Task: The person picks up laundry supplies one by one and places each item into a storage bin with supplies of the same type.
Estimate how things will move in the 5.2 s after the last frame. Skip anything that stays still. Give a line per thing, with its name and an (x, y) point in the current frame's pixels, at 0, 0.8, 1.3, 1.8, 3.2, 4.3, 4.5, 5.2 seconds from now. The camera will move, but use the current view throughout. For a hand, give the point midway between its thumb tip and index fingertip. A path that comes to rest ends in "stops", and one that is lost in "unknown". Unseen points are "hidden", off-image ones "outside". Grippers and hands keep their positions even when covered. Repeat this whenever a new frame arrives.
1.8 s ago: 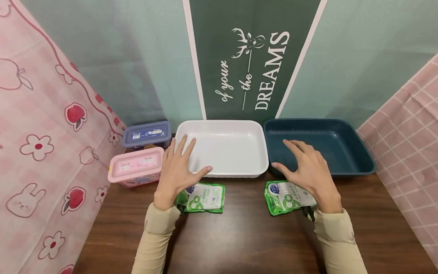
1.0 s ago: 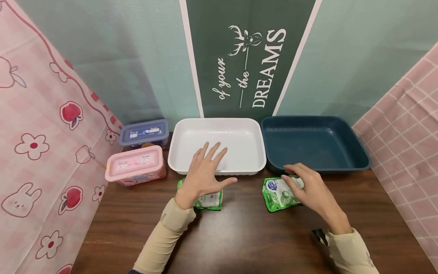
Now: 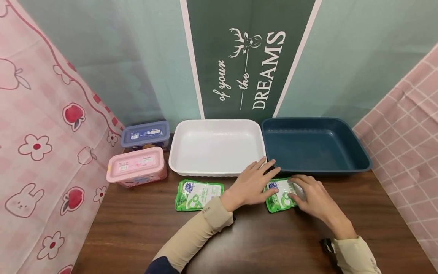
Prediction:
green and white detergent pouch: (288, 195) (293, 203) (298, 209) (304, 207) (317, 172) (305, 149) (303, 145) (295, 140)
right hand: (295, 190) (302, 201) (311, 205) (314, 205) (331, 170) (317, 146) (314, 143) (304, 137)

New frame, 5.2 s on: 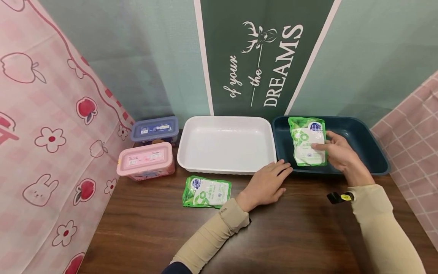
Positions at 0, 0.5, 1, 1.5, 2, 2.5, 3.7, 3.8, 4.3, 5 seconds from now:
green and white detergent pouch: (308, 141) (305, 141) (298, 145) (295, 148) stops
right hand: (318, 137) (317, 138) (311, 140) (310, 143) (308, 143) (309, 143) (310, 143) (309, 143) (296, 145) (255, 165)

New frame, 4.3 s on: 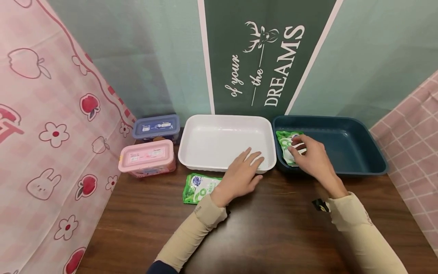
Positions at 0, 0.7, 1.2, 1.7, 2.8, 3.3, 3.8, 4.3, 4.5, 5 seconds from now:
green and white detergent pouch: (204, 189) (204, 189) (204, 189) (204, 189) (211, 196) (214, 195) (216, 196) (221, 195) (226, 194) (244, 188)
left hand: (268, 168) (230, 160) (217, 162) (207, 164) (206, 165) (203, 164) (202, 163) (201, 162) (202, 163) (209, 165)
right hand: (296, 144) (256, 163) (235, 173) (219, 182) (216, 193) (218, 194) (219, 194) (226, 191) (230, 190) (249, 184)

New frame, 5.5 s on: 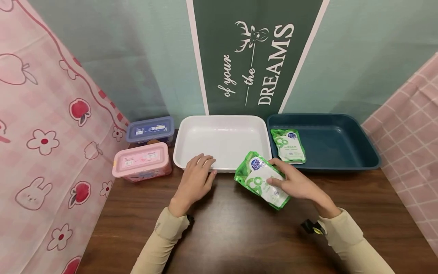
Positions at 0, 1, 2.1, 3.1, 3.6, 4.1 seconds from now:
green and white detergent pouch: (264, 180) (301, 158) (327, 148) (337, 135) stops
left hand: (219, 167) (252, 170) (281, 183) unknown
right hand: (271, 175) (314, 152) (342, 143) (352, 129) (357, 124) (357, 125)

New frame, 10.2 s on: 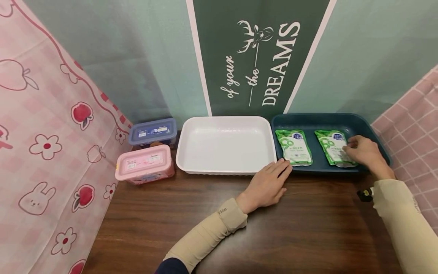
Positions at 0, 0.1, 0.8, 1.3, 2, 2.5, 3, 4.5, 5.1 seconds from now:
pink lidded plastic box: (144, 164) (144, 164) (144, 164) (144, 164) (144, 164) (144, 164) (146, 165) (153, 183) (160, 188)
left hand: (295, 179) (295, 179) (271, 171) (228, 157) (162, 150) (142, 157) (141, 159) (151, 178) (159, 182)
right hand: (357, 144) (354, 142) (318, 147) (288, 159) (262, 172) (239, 178) (216, 185) (185, 195) (185, 201)

